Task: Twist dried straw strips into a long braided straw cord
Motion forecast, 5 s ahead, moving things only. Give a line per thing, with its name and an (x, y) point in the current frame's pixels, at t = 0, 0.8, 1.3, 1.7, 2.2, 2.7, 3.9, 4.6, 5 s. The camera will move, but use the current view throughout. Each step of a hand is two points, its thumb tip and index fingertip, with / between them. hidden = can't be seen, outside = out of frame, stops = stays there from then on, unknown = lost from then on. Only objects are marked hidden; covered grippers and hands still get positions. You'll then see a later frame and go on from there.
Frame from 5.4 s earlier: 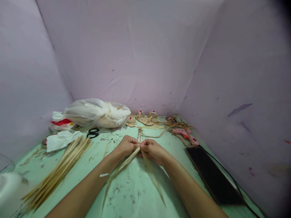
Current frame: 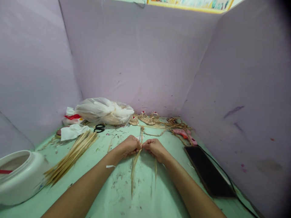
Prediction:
left hand: (140, 149)/(140, 150) (143, 156)/(143, 156) (143, 150)/(145, 152) (142, 151)/(142, 151) (141, 149)/(138, 149) (139, 150)/(139, 151) (141, 152)/(140, 154) (139, 151)/(137, 153) unknown
right hand: (144, 148)/(143, 148) (143, 149)/(144, 149) (145, 150)/(144, 149) (148, 151)/(146, 151) (145, 152)/(145, 155) (142, 151)/(143, 152) (143, 153)/(142, 154) (142, 156)/(141, 157) (141, 151)/(142, 152)

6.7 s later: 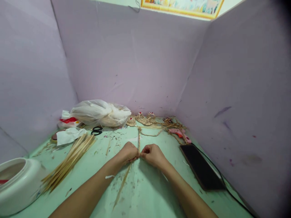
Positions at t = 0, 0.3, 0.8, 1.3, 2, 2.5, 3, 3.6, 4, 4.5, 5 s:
left hand: (138, 156)/(138, 157) (139, 155)/(137, 158) (138, 154)/(135, 155) (137, 154)/(135, 155) (138, 155)/(136, 156) (137, 156)/(137, 158) (148, 166)/(148, 166) (142, 154)/(141, 157) (141, 159)/(140, 160) (139, 159)/(139, 160) (138, 159)/(139, 160)
right hand: (143, 155)/(142, 156) (142, 159)/(140, 161) (151, 147)/(149, 154) (151, 145)/(148, 153) (140, 152)/(139, 156) (142, 154)/(141, 155) (143, 152)/(143, 151) (142, 155)/(142, 154) (147, 158)/(144, 160) (142, 166)/(141, 168) (142, 159)/(143, 160)

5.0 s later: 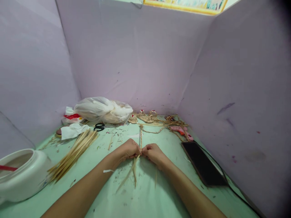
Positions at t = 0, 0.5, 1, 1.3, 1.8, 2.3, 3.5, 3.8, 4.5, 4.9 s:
left hand: (138, 154)/(139, 155) (137, 153)/(138, 154) (147, 157)/(145, 159) (143, 149)/(143, 153) (141, 155)/(139, 153) (140, 155)/(139, 154) (142, 164)/(143, 162) (138, 147)/(140, 149) (140, 157)/(139, 158) (140, 155)/(139, 156)
right hand: (143, 154)/(143, 155) (143, 152)/(143, 153) (144, 151)/(145, 151) (144, 151)/(145, 153) (146, 152)/(145, 154) (145, 158)/(143, 163) (145, 156)/(145, 155) (145, 156)/(144, 155) (145, 157)/(146, 160) (143, 161)/(143, 163)

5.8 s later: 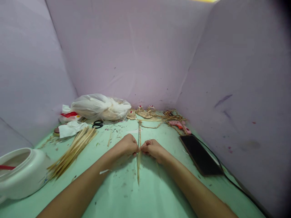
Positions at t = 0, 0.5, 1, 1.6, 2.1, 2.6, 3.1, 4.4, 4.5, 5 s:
left hand: (137, 152)/(136, 154) (139, 144)/(138, 148) (140, 150)/(140, 153) (139, 152)/(139, 154) (140, 150)/(141, 152) (137, 153)/(136, 155) (140, 160)/(140, 162) (141, 154)/(138, 153) (141, 154)/(138, 153) (141, 153)/(136, 151)
right hand: (142, 151)/(143, 151) (144, 151)/(143, 151) (143, 152)/(142, 151) (146, 158)/(142, 160) (145, 147)/(142, 148) (143, 153)/(143, 152) (144, 153)/(142, 152) (145, 158)/(143, 161) (145, 160)/(141, 162) (149, 143)/(149, 150)

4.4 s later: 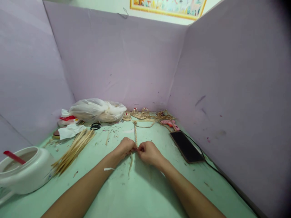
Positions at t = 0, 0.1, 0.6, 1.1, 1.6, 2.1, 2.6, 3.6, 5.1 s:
left hand: (136, 149)/(133, 148) (136, 149)/(133, 147) (136, 147)/(132, 146) (133, 148)/(131, 147) (130, 150)/(130, 152) (132, 141)/(132, 144) (135, 149)/(133, 149) stops
right hand: (140, 152)/(138, 155) (140, 153)/(136, 156) (143, 139)/(144, 146) (136, 146)/(136, 148) (136, 148)/(135, 150) (135, 147)/(137, 148) (138, 149)/(137, 149) (136, 147)/(135, 148) (139, 149)/(138, 151)

